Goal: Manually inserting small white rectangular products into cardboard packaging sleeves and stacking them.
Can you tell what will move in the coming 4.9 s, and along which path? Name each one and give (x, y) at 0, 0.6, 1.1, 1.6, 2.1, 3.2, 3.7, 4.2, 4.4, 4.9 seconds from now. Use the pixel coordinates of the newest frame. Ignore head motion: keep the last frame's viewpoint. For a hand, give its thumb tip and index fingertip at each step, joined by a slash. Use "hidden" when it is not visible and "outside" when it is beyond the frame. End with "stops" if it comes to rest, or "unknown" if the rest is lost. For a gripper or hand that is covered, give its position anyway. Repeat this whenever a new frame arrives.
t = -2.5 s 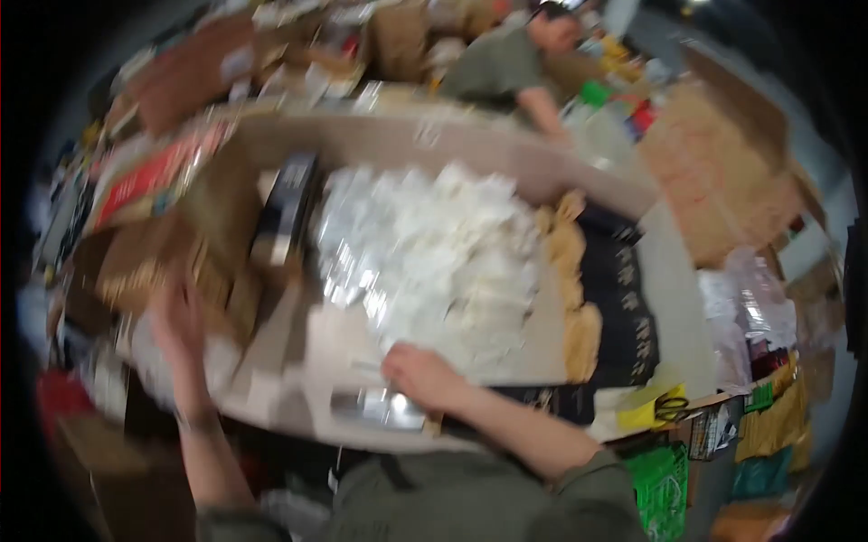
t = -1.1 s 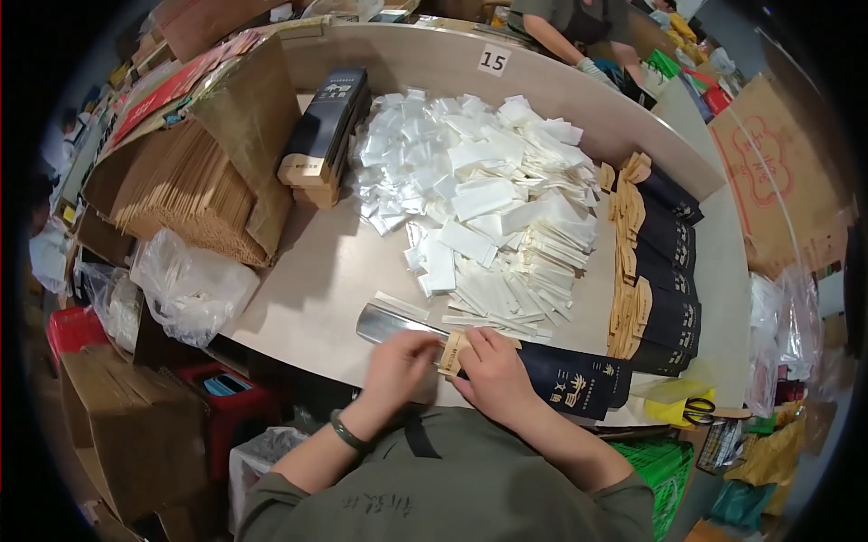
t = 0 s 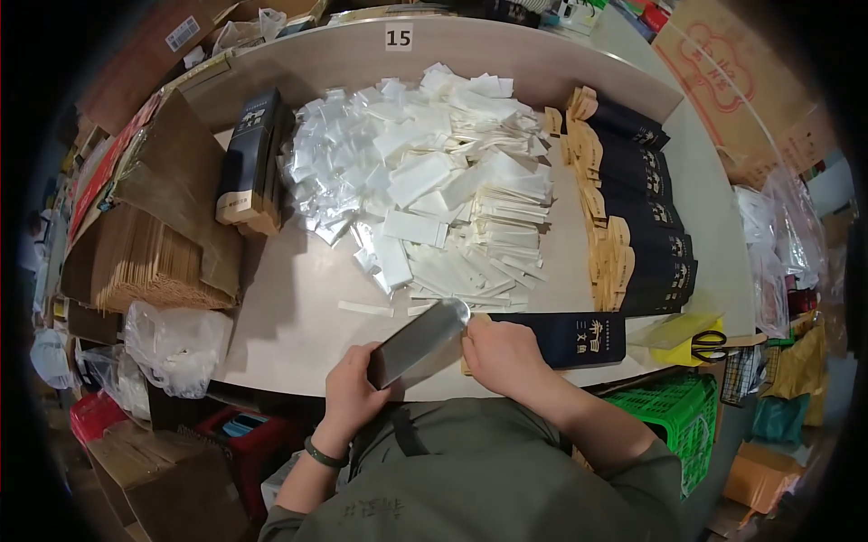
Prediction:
metal scoop: (419, 343) (372, 375) (372, 375) (372, 375) (372, 375) (372, 375) (372, 375) (413, 356) (402, 313) (425, 342)
navy paper sleeve: (553, 339) (504, 351) (504, 351) (504, 351) (504, 351) (528, 342) (515, 357) (562, 313) (649, 273) (649, 273)
pair of wooden chopsticks: hidden hidden hidden hidden hidden (361, 372) (399, 340) hidden hidden hidden
white napkin packet: hidden hidden hidden hidden (381, 362) (391, 365) (405, 355) hidden hidden hidden
small clear sachet: hidden hidden hidden (304, 290) (289, 322) stops
left hand: (390, 382)/(377, 349) (350, 243)/(336, 203) (337, 274)/(342, 248) (309, 302)/(308, 302) (283, 324)/(277, 309) (310, 383)/(308, 378) (398, 353)/(390, 335) (377, 370)/(368, 342) (396, 380)/(386, 356) (403, 381)/(385, 351)
right hand: (462, 347)/(480, 347) (488, 301)/(495, 288) (511, 280)/(516, 274) (439, 252)/(437, 246) (398, 360)/(391, 347) (458, 384)/(453, 360) (437, 382)/(432, 350) (462, 347)/(474, 341) (539, 309)/(547, 286) (471, 342)/(486, 341)

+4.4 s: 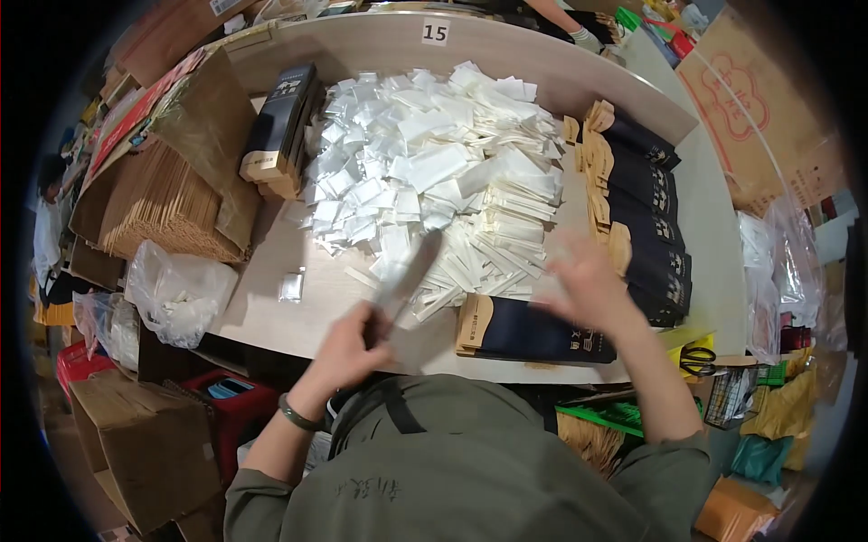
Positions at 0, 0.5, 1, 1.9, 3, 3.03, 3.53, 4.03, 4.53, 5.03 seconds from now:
metal scoop: (407, 282) (424, 315) (386, 337) (386, 337) (386, 337) (386, 337) (386, 337) (386, 337) (471, 319) (421, 313)
navy paper sleeve: (536, 331) (551, 332) (498, 328) (498, 328) (498, 328) (498, 328) (505, 331) (536, 323) hidden hidden
navy paper sleeve: hidden hidden hidden hidden hidden hidden hidden hidden (516, 338) (549, 330)
pair of wooden chopsticks: hidden hidden hidden hidden (242, 258) (279, 269) (402, 332) hidden hidden hidden
white napkin packet: (396, 248) (396, 248) (396, 248) (395, 248) (360, 328) (361, 328) (395, 339) hidden hidden hidden
small clear sachet: (292, 286) (292, 286) (300, 280) (368, 325) hidden hidden hidden hidden hidden hidden
left hand: (391, 350)/(384, 326) (397, 355)/(384, 323) (340, 298)/(317, 279) (368, 323)/(357, 293) (204, 314)/(208, 309) (241, 321)/(245, 316) (379, 337)/(374, 331) (408, 337)/(395, 299) (432, 379)/(431, 347) (385, 350)/(379, 315)
right hand: (538, 299)/(548, 278) (468, 324)/(483, 325) (450, 280)/(472, 285) (406, 274)/(411, 270) (397, 344)/(393, 326) (398, 344)/(394, 324) (439, 366)/(442, 340) (437, 347)/(431, 326) (521, 331)/(530, 306) (463, 321)/(480, 325)

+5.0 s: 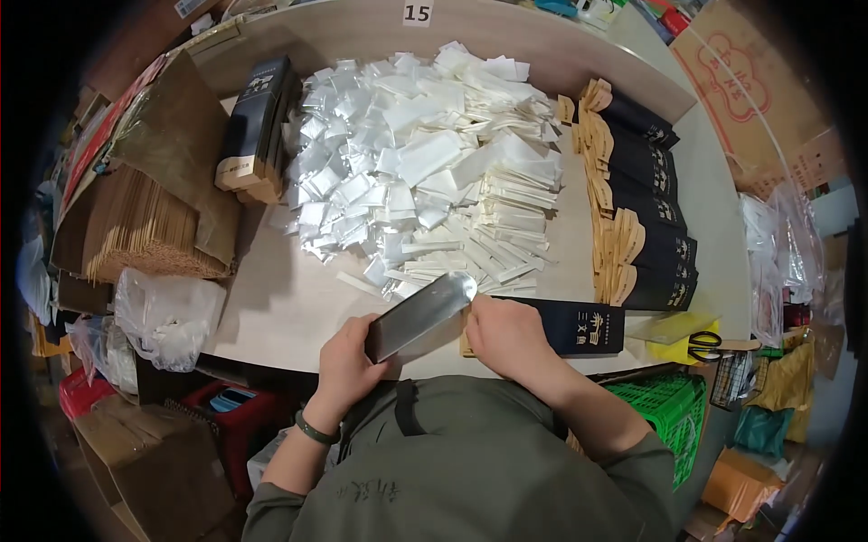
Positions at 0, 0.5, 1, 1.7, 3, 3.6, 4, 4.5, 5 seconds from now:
metal scoop: (420, 316) (391, 345) stops
navy paper sleeve: (556, 327) (513, 331) stops
bunch of white napkin packets: hidden hidden (471, 178) (446, 211) (446, 214) (450, 224) (451, 205) (432, 219) (436, 226)
left hand: (386, 355)/(377, 320) (403, 297)/(390, 239) (452, 194)/(450, 148) (453, 267)/(454, 210) (342, 223)/(348, 194) (322, 254)/(328, 232) (292, 239)/(290, 229) (292, 248)/(287, 243) (279, 271)/(273, 264)
right hand: (465, 321)/(483, 323) (504, 261)/(515, 250) (510, 266)/(518, 251) (523, 178)/(531, 176) (479, 248)/(480, 241) (527, 194)/(531, 191) (496, 216)/(496, 219) (463, 243)/(466, 237) (465, 251)/(467, 242)

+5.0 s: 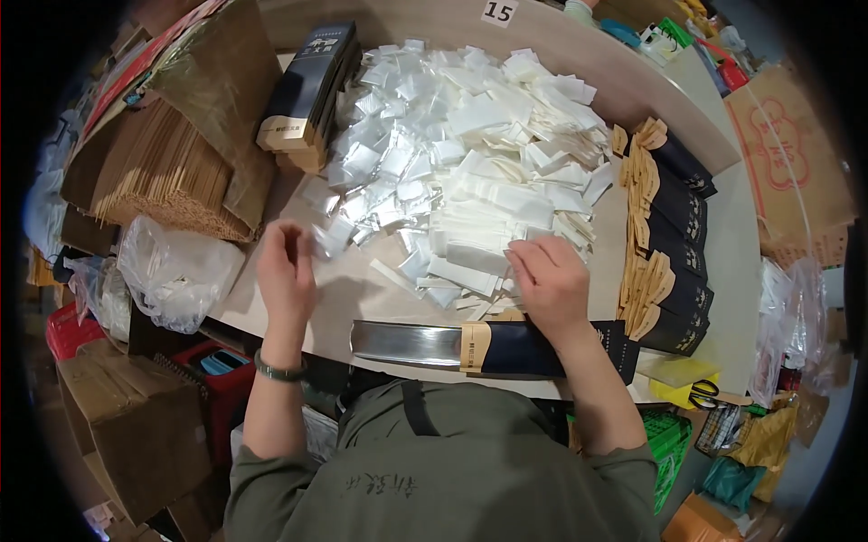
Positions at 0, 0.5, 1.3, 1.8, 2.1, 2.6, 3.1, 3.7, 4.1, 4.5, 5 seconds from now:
bunch of white napkin packets: (486, 230) (481, 228) (475, 231) (469, 238) (467, 255) (558, 163) (498, 226) stops
small clear sachet: (317, 241) (401, 311) (397, 306) (394, 303) (394, 303) (394, 303) (413, 270) (369, 317) hidden hidden hidden
left hand: (308, 245)/(304, 236) (408, 314)/(398, 288) (454, 285)/(454, 240) (466, 286)/(457, 280) (446, 271)/(459, 269) (541, 188)/(520, 165) (429, 283)/(420, 258) (375, 315)/(365, 304) (405, 355)/(409, 309) (410, 312)/(419, 296) (395, 332)/(392, 324)
right hand: (510, 261)/(514, 253) (485, 267)/(488, 259) (501, 230)/(505, 223) (488, 240)/(489, 231) (466, 267)/(471, 260) (551, 197)/(543, 190) (561, 281)/(560, 283) (516, 223)/(522, 223) (523, 269)/(523, 267) (513, 289)/(515, 289) (515, 287)/(517, 289)

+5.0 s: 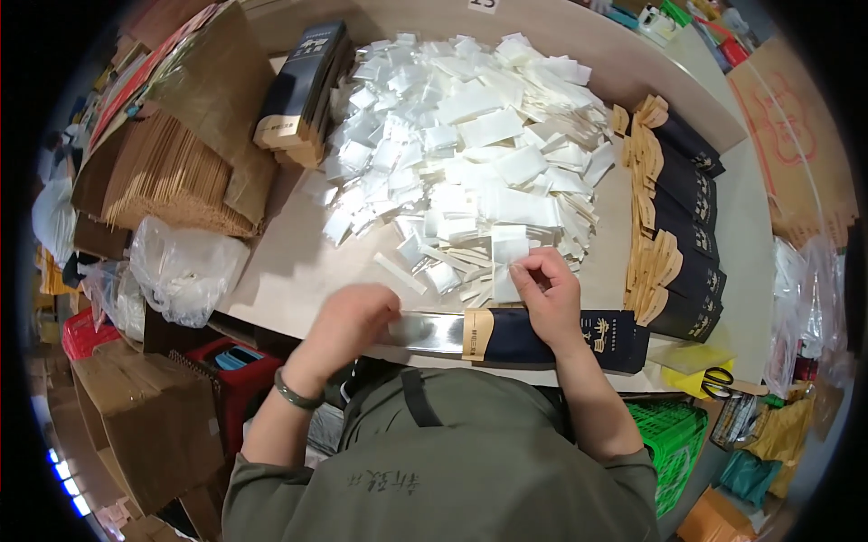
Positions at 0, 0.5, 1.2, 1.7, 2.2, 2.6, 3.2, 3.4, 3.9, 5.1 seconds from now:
metal scoop: (425, 332) (425, 332) (425, 332) (425, 332) (425, 332) (424, 313) (442, 314) (441, 311) (558, 391) (392, 324)
navy paper sleeve: (536, 337) (536, 337) (536, 337) (565, 336) (556, 330) (606, 321) (641, 319) (650, 318) (671, 317) (671, 317)
navy paper sleeve: hidden hidden hidden hidden hidden hidden (560, 344) (560, 344) (588, 334) (558, 338)
row of filled navy sleeves: (675, 220) (675, 220) (675, 220) (675, 220) (675, 220) (675, 220) (678, 185) (682, 170) (687, 207) (687, 207)
pair of wooden chopsticks: hidden hidden hidden (389, 326) (429, 292) hidden hidden hidden hidden hidden
white napkin packet: (509, 260) (399, 326) (412, 333) (421, 333) (430, 311) hidden hidden hidden hidden hidden
left hand: (393, 320)/(390, 312) (188, 152)/(182, 147) (164, 169)/(161, 156) (332, 332)/(329, 330) (420, 299)/(419, 289) (399, 307)/(403, 289) (406, 340)/(396, 311) (405, 337)/(392, 310) (490, 405)/(494, 375) (357, 253)/(344, 214)
right hand: (512, 271)/(515, 273) (416, 330)/(417, 325) (437, 346)/(427, 330) (484, 362)/(488, 338) (468, 343)/(471, 314) (483, 335)/(493, 328) (668, 258)/(673, 180) (662, 238)/(671, 161) (517, 345)/(516, 316) (554, 256)/(562, 252)

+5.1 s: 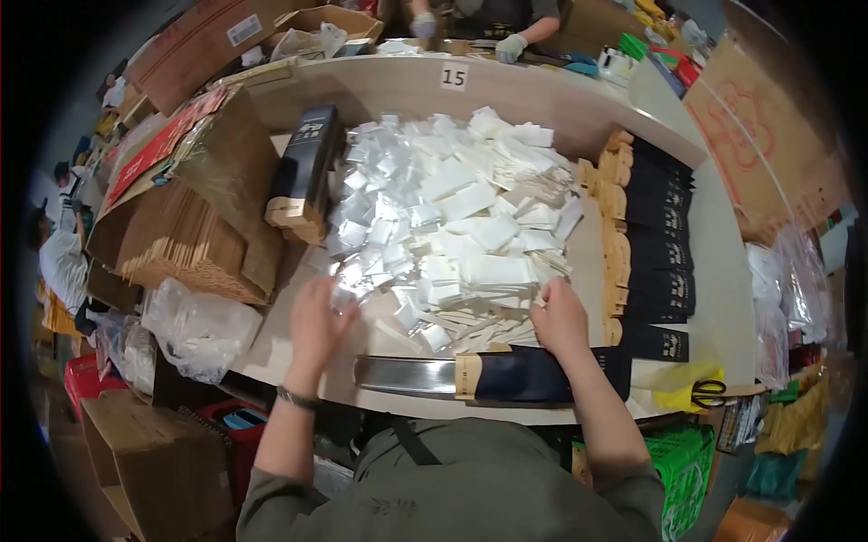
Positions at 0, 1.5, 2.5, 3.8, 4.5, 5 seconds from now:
metal scoop: (408, 375) (408, 375) (408, 375) (549, 410) (420, 385) (404, 384)
navy paper sleeve: hidden hidden hidden hidden (537, 365) (519, 377)
white napkin packet: hidden (404, 371) (440, 347) hidden hidden hidden
left hand: (356, 320)/(342, 287) (191, 228)/(194, 225) (422, 355)/(413, 348) (497, 424)/(501, 405) (413, 404)/(417, 364) (367, 262)/(349, 227)
right hand: (530, 307)/(537, 302) (429, 371)/(432, 371) (469, 389)/(469, 362) (510, 380)/(516, 364) (460, 375)/(468, 376) (474, 331)/(475, 326)

